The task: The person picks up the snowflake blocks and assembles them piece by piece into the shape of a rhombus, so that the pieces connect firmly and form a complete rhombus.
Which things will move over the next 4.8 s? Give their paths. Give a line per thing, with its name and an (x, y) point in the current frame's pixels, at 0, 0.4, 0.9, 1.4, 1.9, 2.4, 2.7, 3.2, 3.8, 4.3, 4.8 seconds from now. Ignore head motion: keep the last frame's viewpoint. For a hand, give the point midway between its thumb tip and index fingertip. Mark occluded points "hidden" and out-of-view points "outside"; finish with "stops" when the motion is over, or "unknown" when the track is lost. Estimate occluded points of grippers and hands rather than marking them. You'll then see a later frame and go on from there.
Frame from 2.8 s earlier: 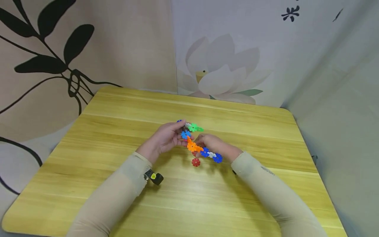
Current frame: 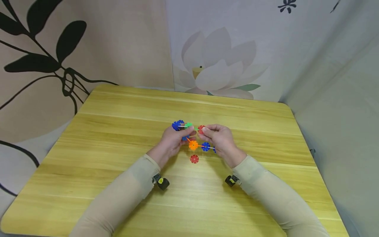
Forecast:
multicolored snowflake block assembly: (192, 141) (192, 141) (193, 142) (190, 138) (190, 139) (171, 132) (175, 130) (179, 133) (181, 133) (183, 134) (189, 142)
light red snowflake block: (201, 130) (201, 129) (202, 129) (199, 126) (200, 129) (178, 119) (182, 118) (186, 120) (189, 120) (191, 120) (198, 130)
red snowflake block: (194, 159) (194, 159) (194, 159) (194, 159) (194, 159) (194, 159) (195, 162) (197, 162) (202, 163) (221, 147) (205, 136)
left hand: (189, 127) (189, 126) (190, 127) (185, 121) (181, 119) (156, 114) (166, 111) (174, 116) (176, 116) (178, 117) (183, 123)
right hand: (200, 128) (199, 127) (200, 127) (197, 126) (195, 128) (197, 142) (191, 163) (190, 165) (196, 167) (216, 149) (202, 138)

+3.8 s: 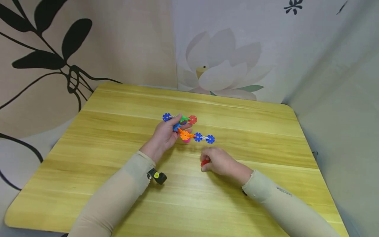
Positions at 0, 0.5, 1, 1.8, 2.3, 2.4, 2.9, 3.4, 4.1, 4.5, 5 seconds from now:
multicolored snowflake block assembly: (184, 132) (186, 134) (191, 141) (196, 152) (199, 153) (200, 153) (201, 160) (204, 164) (200, 157) (197, 152) (197, 155)
light red snowflake block: (192, 119) (194, 120) (200, 129) (203, 147) (205, 142) (205, 143) (203, 149) (205, 152) (200, 142) (196, 138) (197, 140)
red snowflake block: (204, 163) (224, 147) (207, 135) (210, 138) (212, 139) (211, 140) (207, 142) (207, 143) (211, 137) (206, 138) (215, 140)
left hand: (179, 116) (181, 116) (186, 122) (188, 134) (184, 135) (184, 136) (192, 144) (198, 149) (194, 141) (191, 137) (193, 140)
right hand: (198, 166) (219, 149) (205, 138) (207, 141) (209, 141) (208, 141) (204, 143) (203, 144) (208, 139) (205, 138) (212, 140)

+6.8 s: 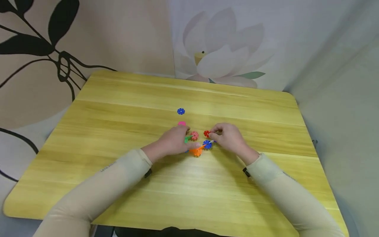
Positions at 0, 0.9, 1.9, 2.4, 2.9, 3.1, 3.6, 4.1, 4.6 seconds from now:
red snowflake block: (207, 134) (200, 138) (201, 139) (201, 139) (200, 135) (197, 132) stops
blue snowflake block: (181, 111) (181, 111) (181, 111) (186, 115) (210, 126) (211, 129) (204, 132) stops
left hand: (191, 137) (190, 134) (184, 131) (187, 134) (196, 137) (194, 137) stops
right hand: (206, 135) (198, 139) (201, 126) (182, 118) (205, 125) (208, 128) (202, 130) stops

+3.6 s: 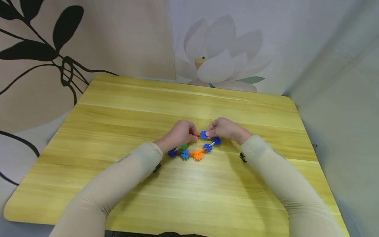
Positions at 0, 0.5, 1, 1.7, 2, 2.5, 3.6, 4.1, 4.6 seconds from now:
pink snowflake block: hidden hidden hidden hidden hidden (180, 129) (211, 135) stops
left hand: (194, 139) (193, 139) (194, 138) (186, 139) (183, 134) (177, 130) (191, 138) stops

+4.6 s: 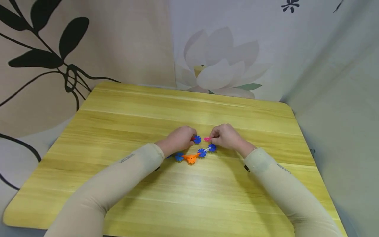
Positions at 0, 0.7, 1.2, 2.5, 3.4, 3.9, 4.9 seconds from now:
left hand: (191, 141) (192, 140) (195, 138) (188, 142) (188, 140) (174, 126) (177, 141)
right hand: (206, 141) (203, 140) (203, 140) (200, 139) (197, 139) (208, 129) (206, 136)

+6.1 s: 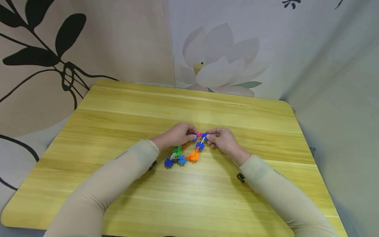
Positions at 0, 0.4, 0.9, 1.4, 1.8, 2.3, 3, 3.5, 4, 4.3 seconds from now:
multicolored snowflake block assembly: (189, 154) (189, 156) (189, 156) (188, 156) (191, 156) (193, 158) stops

